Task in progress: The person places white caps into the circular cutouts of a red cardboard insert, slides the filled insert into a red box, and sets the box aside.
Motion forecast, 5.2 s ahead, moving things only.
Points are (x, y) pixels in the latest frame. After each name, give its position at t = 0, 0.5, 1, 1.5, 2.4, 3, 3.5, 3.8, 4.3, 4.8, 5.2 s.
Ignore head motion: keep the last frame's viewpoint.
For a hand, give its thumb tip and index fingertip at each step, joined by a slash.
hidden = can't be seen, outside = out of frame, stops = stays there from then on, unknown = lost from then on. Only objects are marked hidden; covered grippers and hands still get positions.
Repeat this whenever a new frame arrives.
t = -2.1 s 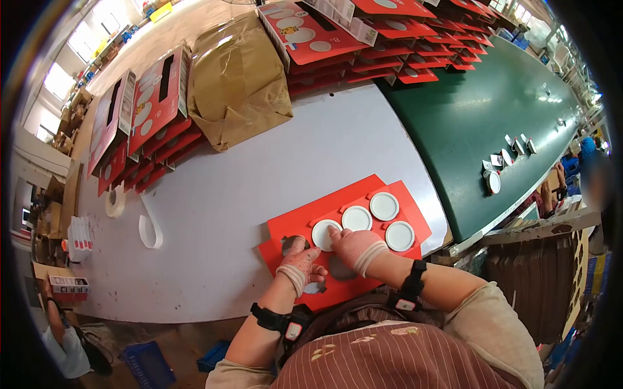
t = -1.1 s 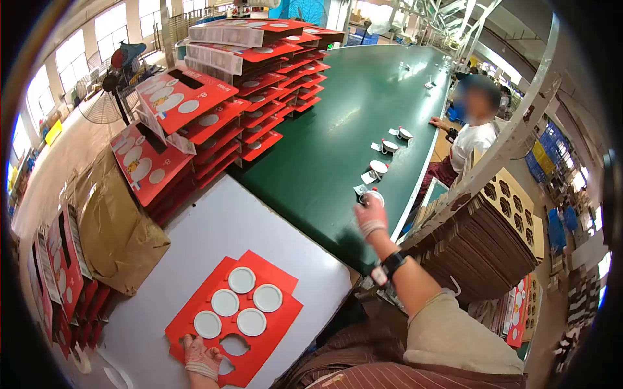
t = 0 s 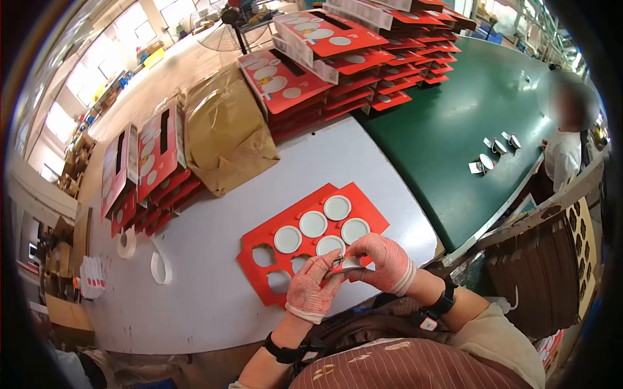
red cardboard insert: (313, 240) (313, 240) (313, 240) (312, 243) (315, 244) (315, 244) (316, 243) (318, 239) (329, 235) (322, 240) (325, 234)
round white cap: (349, 265) (326, 295) (325, 278) (316, 263) (315, 264) (313, 266) (314, 264) (321, 257) stops
round white cap: (486, 162) (486, 162) (486, 162) (486, 162) (486, 162) (486, 162) (486, 162) (486, 162) (475, 171) (456, 168) (367, 231)
left hand: (342, 278)/(337, 249) (328, 304)/(324, 283) (303, 282)/(289, 265) (298, 273)/(298, 275) (311, 283)/(303, 277) (309, 281)/(302, 277) (308, 279)/(303, 275) (304, 278)/(302, 272) (310, 272)/(304, 271) (291, 280)/(286, 267) (345, 270)/(335, 243)
right hand: (350, 278)/(351, 251) (339, 298)/(336, 277) (331, 273)/(333, 263) (320, 258)/(327, 246) (323, 258)/(320, 250) (323, 265)/(324, 254) (334, 276)/(322, 264) (348, 272)/(343, 266) (477, 173)/(483, 183) (453, 172)/(456, 171) (368, 244)/(367, 227)

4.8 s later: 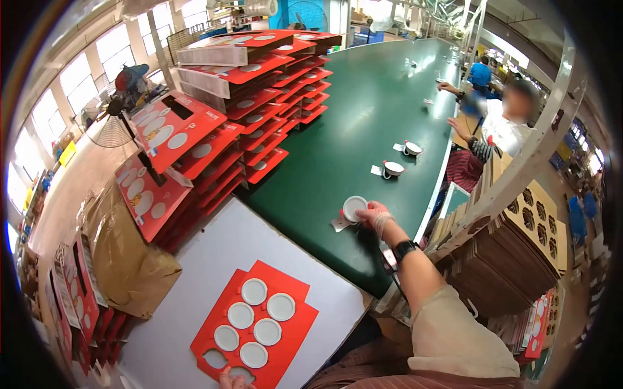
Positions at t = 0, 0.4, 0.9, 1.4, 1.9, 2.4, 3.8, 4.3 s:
red cardboard insert: (253, 329) (247, 331) (247, 331) (247, 331) (247, 331) (247, 331) (257, 326) (273, 326)
round white cap: (355, 208) (258, 348) outside outside outside outside (246, 378) (255, 367)
left hand: (242, 375)/(233, 364) (268, 372)/(247, 353) outside/(247, 381) outside/(272, 388) outside/(260, 379) outside/(240, 367) (224, 370)/(198, 360) (229, 374)/(226, 361)
right hand: (354, 213)/(359, 208) (277, 345)/(269, 329) (261, 384)/(247, 373) outside/(267, 388) (258, 376)/(258, 377) (255, 374)/(252, 372) (258, 364)/(251, 352) (258, 354)/(258, 346)

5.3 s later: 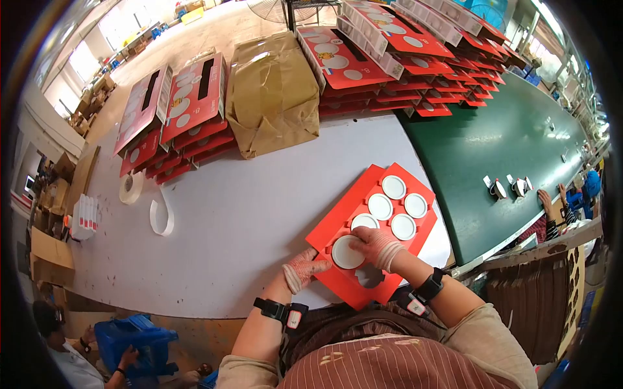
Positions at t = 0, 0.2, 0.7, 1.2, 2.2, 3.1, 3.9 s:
red cardboard insert: (373, 235) (372, 235) (373, 237) (374, 235) (350, 216) (349, 210) (349, 210)
round white cap: (348, 252) (346, 252) (346, 257) (346, 256) (315, 231) stops
round white cap: (498, 191) (498, 191) (498, 191) (498, 191) (498, 191) (462, 189) (386, 286)
left hand: (329, 265)/(331, 242) (329, 264)/(332, 242) (332, 267)/(335, 249) (334, 267)/(336, 249) (301, 248)/(303, 225) (324, 243)/(325, 224) (354, 288)/(354, 269)
right hand: (352, 242)/(352, 236) (352, 245)/(356, 238) (354, 251)/(358, 241) (357, 251)/(357, 245) (479, 194)/(483, 196) (448, 201)/(448, 193) (377, 278)/(374, 269)

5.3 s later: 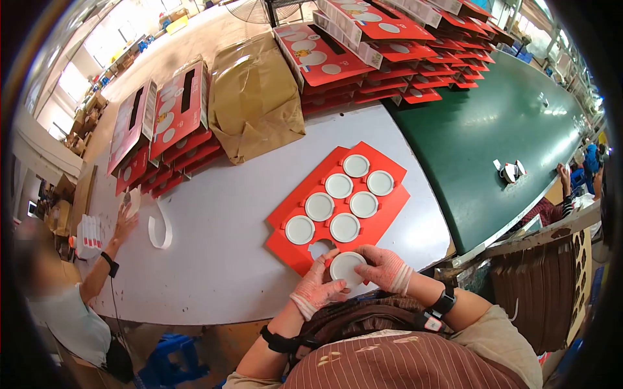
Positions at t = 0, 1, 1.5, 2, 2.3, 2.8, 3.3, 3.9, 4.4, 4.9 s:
red cardboard insert: (341, 207) (339, 216) (341, 214) (343, 214) (344, 213) (348, 213) (354, 212) (354, 213) (355, 222) (344, 241)
round white cap: (319, 206) (319, 206) (319, 206) (319, 206) (319, 206) (319, 206) (319, 206) (341, 216) (345, 235) (332, 266)
round white cap: (345, 228) (345, 228) (345, 228) (345, 228) (345, 228) (345, 228) (345, 228) (372, 224) (379, 231) (367, 257)
round white cap: (300, 230) (300, 230) (300, 230) (300, 230) (300, 230) (300, 230) (300, 230) (331, 246) (347, 268) (341, 297)
round white cap: (348, 269) (331, 253) (333, 252) (334, 253) (338, 254) (348, 252) (361, 253) (360, 256) (379, 266) (373, 287)
left hand: (343, 280)/(336, 257) (313, 269)/(312, 251) (320, 270)/(323, 255) (321, 269)/(325, 256) (326, 272)/(331, 260) (337, 272)/(342, 259) (348, 284)/(356, 270) (332, 203)/(303, 194) (344, 221)/(329, 212) (316, 219)/(318, 220)
right hand: (356, 269)/(351, 258) (337, 244)/(340, 238) (344, 243)/(348, 238) (348, 247)/(343, 232) (349, 251)/(344, 237) (362, 264)/(356, 255) (384, 253)/(379, 238) (389, 198)/(404, 193) (370, 195)/(376, 188) (356, 219)/(358, 210)

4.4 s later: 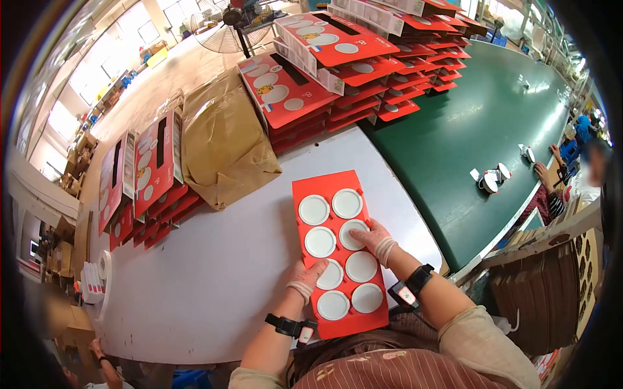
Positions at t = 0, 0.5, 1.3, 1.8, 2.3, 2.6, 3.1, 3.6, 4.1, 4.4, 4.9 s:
red cardboard insert: (340, 255) (330, 277) (321, 278) (321, 286) (331, 300) (330, 301) (319, 282) (316, 279) (307, 291) (297, 302) (288, 309)
round white cap: (328, 274) (322, 297) (315, 297) (315, 307) (321, 315) (319, 318) (316, 306) (311, 308) (306, 309) (299, 316) (291, 323)
round white cap: (361, 266) (356, 284) (350, 285) (350, 292) (358, 302) (354, 305) (346, 300) (345, 295) (335, 299) (326, 302) (314, 307)
round white cap: (333, 305) (332, 329) (322, 329) (324, 339) (331, 350) (331, 345) hidden hidden hidden hidden hidden
round white cap: (367, 298) (364, 318) (355, 320) (355, 327) (365, 339) (364, 341) hidden hidden hidden (348, 329) (341, 332)
red printed box: (329, 39) (329, 39) (329, 39) (329, 39) (329, 39) (329, 39) (329, 39) (330, 35) (454, 115) (422, 152) (330, 202)
left hand: (326, 259)/(312, 249) (299, 260)/(303, 257) (287, 242)/(272, 236) (289, 247)/(267, 228) (296, 254)/(281, 246) (300, 261)/(286, 254) (288, 261)/(274, 254) (286, 265)/(271, 258) (269, 281)/(255, 275) (254, 294)/(242, 286) (240, 305)/(228, 299)
right hand: (350, 230)/(358, 219) (336, 257)/(339, 245) (317, 230)/(324, 227) (315, 241)/(330, 209) (322, 252)/(337, 225) (325, 252)/(337, 235) (389, 78)/(387, 51) (388, 41)/(383, 30) (566, 137)/(567, 127) (518, 148)/(522, 141) (349, 219)/(345, 212)

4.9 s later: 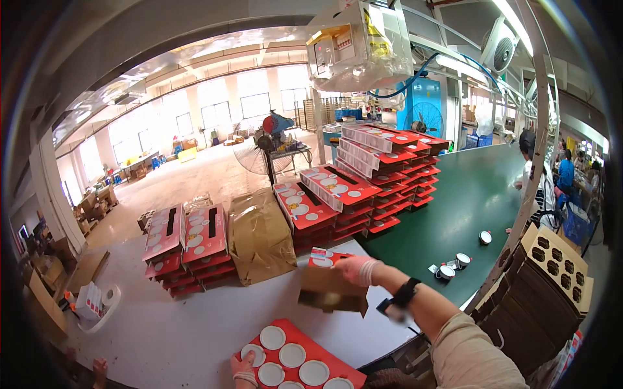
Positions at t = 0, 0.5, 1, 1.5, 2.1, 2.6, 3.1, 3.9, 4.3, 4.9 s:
red cardboard insert: (292, 362) (310, 356) (319, 357) (335, 373) (334, 371) (324, 381) (309, 388) outside outside (334, 378)
round white cap: (290, 386) (306, 380) outside outside outside outside outside outside outside outside
round white cap: (313, 373) (335, 372) (347, 376) (363, 382) (361, 379) (352, 386) outside outside outside (358, 379)
round white cap: (339, 385) (352, 388) outside outside outside outside outside outside outside outside
red printed box: (332, 280) (350, 278) (316, 287) (298, 300) (288, 301) (288, 301) (276, 307) (267, 311) (286, 300) (294, 299)
left hand: (251, 351)/(241, 347) (277, 339)/(262, 334) (291, 345)/(276, 341) (300, 351)/(290, 349) (300, 347)/(291, 343) (287, 357)/(276, 353) (269, 370)/(255, 366) (241, 388)/(231, 384) (276, 367)/(266, 362) (296, 352)/(290, 346)
right hand: (343, 274)/(341, 272) (344, 296)/(342, 296) (312, 308)/(313, 307) (306, 326)/(305, 324) (343, 327)/(343, 325) (317, 343)/(321, 329) (304, 340)/(298, 340) (273, 353)/(272, 347) (318, 327)/(316, 328) (333, 329)/(334, 323)

